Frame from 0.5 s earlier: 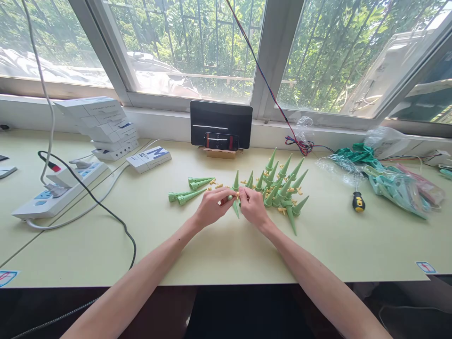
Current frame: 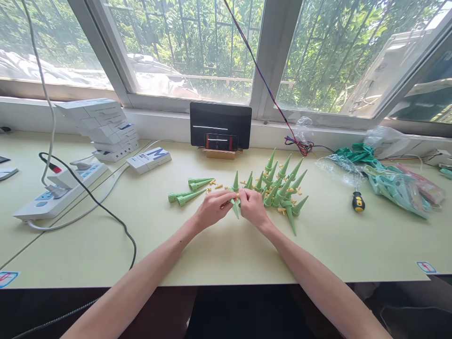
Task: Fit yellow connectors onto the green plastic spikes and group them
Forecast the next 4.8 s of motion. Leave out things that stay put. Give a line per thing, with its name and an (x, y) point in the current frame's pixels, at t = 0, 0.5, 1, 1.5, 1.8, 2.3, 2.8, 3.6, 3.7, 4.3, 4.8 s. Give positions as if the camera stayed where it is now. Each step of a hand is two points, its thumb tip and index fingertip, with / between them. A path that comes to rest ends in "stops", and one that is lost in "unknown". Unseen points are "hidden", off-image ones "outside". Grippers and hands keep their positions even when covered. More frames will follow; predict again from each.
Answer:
green plastic spike: (234, 201) (236, 202) (235, 202) (234, 200) (234, 201) (233, 199) (227, 195) (229, 199) (229, 198) (229, 202) (224, 210)
left hand: (233, 200)/(240, 200) (232, 201)/(242, 201) (233, 200)/(241, 199) (234, 200)/(239, 200) (235, 200)/(240, 199) (235, 199)/(239, 199) (227, 196)/(231, 196) (233, 198)/(236, 197) (233, 198)/(236, 195) (235, 204)/(236, 196) (217, 186)/(227, 193)
right hand: (240, 188)/(245, 203) (238, 189)/(244, 203) (239, 189)/(244, 203) (240, 188)/(244, 203) (240, 188)/(244, 203) (238, 186)/(244, 203) (226, 199)/(230, 193) (235, 196)/(231, 200) (237, 196)/(232, 200) (241, 200)/(235, 204) (233, 206)/(226, 209)

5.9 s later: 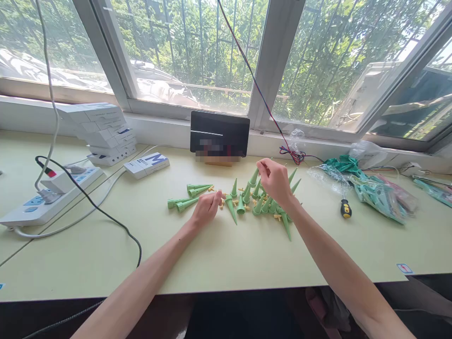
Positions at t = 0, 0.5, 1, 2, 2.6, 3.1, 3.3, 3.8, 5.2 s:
left hand: (220, 192)/(226, 202) (221, 193)/(226, 204) (222, 193)/(226, 205) (224, 195)/(223, 204) (229, 201)/(228, 208) (226, 204)/(229, 200) (229, 206)/(231, 202) (230, 200)/(230, 200) (203, 184)/(201, 188)
right hand: (259, 164)/(258, 173) (254, 166)/(257, 176) (252, 173)/(256, 182) (223, 206)/(224, 214) (212, 229)/(221, 237) (211, 227)/(222, 234) (211, 227)/(222, 235) (211, 228)/(222, 235) (211, 222)/(223, 236)

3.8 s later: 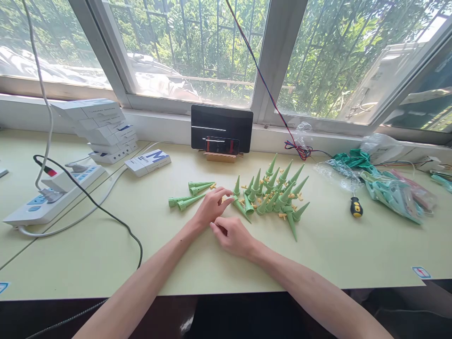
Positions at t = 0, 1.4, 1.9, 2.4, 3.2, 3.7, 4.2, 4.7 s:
green plastic spike: (190, 202) (190, 202) (197, 201) (197, 206) (196, 207) (200, 213) stops
green plastic spike: (177, 201) hidden hidden (173, 201) hidden hidden (199, 205) (202, 206)
green plastic spike: (199, 189) (199, 189) (205, 192) (207, 194) stops
green plastic spike: (198, 185) hidden (201, 187) (205, 189) stops
left hand: (233, 198)/(233, 198) (205, 181)/(203, 185) (206, 184)/(205, 188) (208, 183)/(207, 190) (187, 182)/(184, 191) (194, 179)/(192, 192) (191, 174)/(192, 191) (187, 173)/(196, 185)
right hand: (213, 227)/(224, 235) (213, 222)/(225, 235) (219, 215)/(217, 217) (226, 211)/(221, 206) (225, 213)/(220, 212) (221, 216)/(217, 215) (213, 225)/(208, 222) (210, 231)/(201, 225)

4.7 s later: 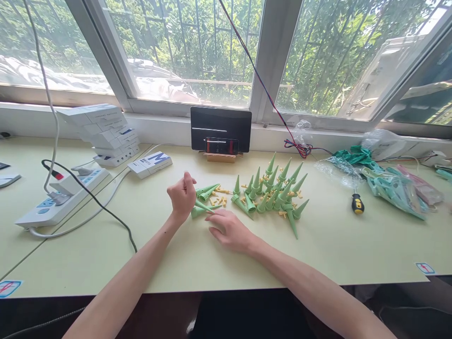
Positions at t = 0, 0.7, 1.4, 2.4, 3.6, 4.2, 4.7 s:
green plastic spike: (199, 212) (205, 212) (212, 212) stops
green plastic spike: (203, 205) (209, 213) (214, 203) (219, 197) (212, 195) (210, 197) (211, 199)
left hand: (187, 174)/(197, 186) (202, 183)/(209, 195) (201, 176)/(213, 187) (206, 182)/(215, 187) (205, 181)/(209, 184) (204, 182)/(209, 185) (208, 183)/(212, 186)
right hand: (211, 230)/(203, 225) (214, 219)/(210, 220) (218, 215)/(217, 216) (223, 209)/(221, 210) (230, 205)/(227, 194) (235, 203)/(229, 195) (235, 203)/(231, 196)

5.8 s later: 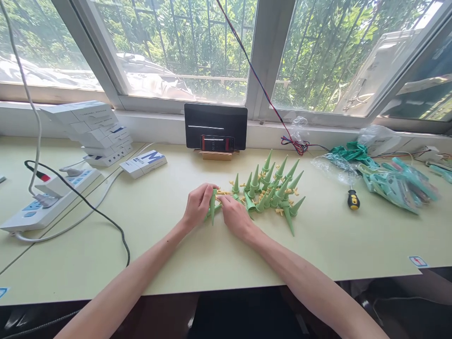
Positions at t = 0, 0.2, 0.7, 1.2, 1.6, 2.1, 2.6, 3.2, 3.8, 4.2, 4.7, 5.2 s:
green plastic spike: (213, 205) (211, 204) (203, 196) (201, 195) (201, 195) (200, 196) (191, 194) (194, 195) (198, 196) (206, 196) (211, 195) (212, 199)
small yellow connector: hidden hidden hidden hidden hidden hidden (205, 221) (207, 232) (223, 209) (234, 190) (237, 190) (239, 191)
left hand: (212, 186)/(219, 191) (210, 185)/(217, 191) (195, 179)/(206, 185) (192, 178)/(204, 184) (193, 178)/(205, 185) (192, 177)/(203, 184) (182, 174)/(195, 181) (186, 175)/(198, 183) (191, 177)/(202, 183) (199, 183)/(208, 188) (210, 183)/(210, 183) (206, 183)/(216, 186)
right hand: (227, 207)/(215, 199) (227, 207)/(216, 200) (228, 210)/(216, 206) (229, 211)/(218, 207) (232, 210)/(219, 208) (230, 208)/(219, 208) (212, 221)/(206, 223) (209, 226)/(206, 231) (227, 202)/(221, 206) (241, 193)/(234, 192) (244, 191)/(239, 188) (243, 190)/(241, 191)

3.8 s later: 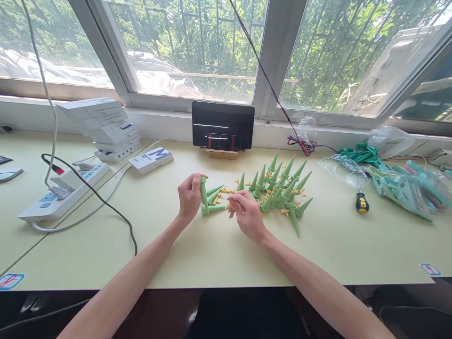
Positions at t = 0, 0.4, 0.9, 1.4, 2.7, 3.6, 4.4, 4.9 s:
green plastic spike: (204, 193) (212, 193) (217, 193) (218, 197) (223, 196) (227, 200) (227, 200) (227, 193)
small yellow connector: (229, 207) (240, 189) (243, 188) (244, 189) (239, 190) (232, 193) stops
left hand: (198, 174)/(208, 181) (205, 180)/(214, 185) (216, 181)/(216, 180) (213, 180)/(222, 184) (220, 181)/(226, 183) (227, 187)/(229, 187) (231, 189)/(224, 189) (231, 194)/(232, 185)
right hand: (232, 200)/(226, 204) (247, 192)/(240, 190) (249, 189)/(244, 186) (249, 189)/(247, 189) (244, 190)/(240, 190) (236, 196)/(233, 195) (234, 198)/(230, 198) (238, 194)/(235, 195)

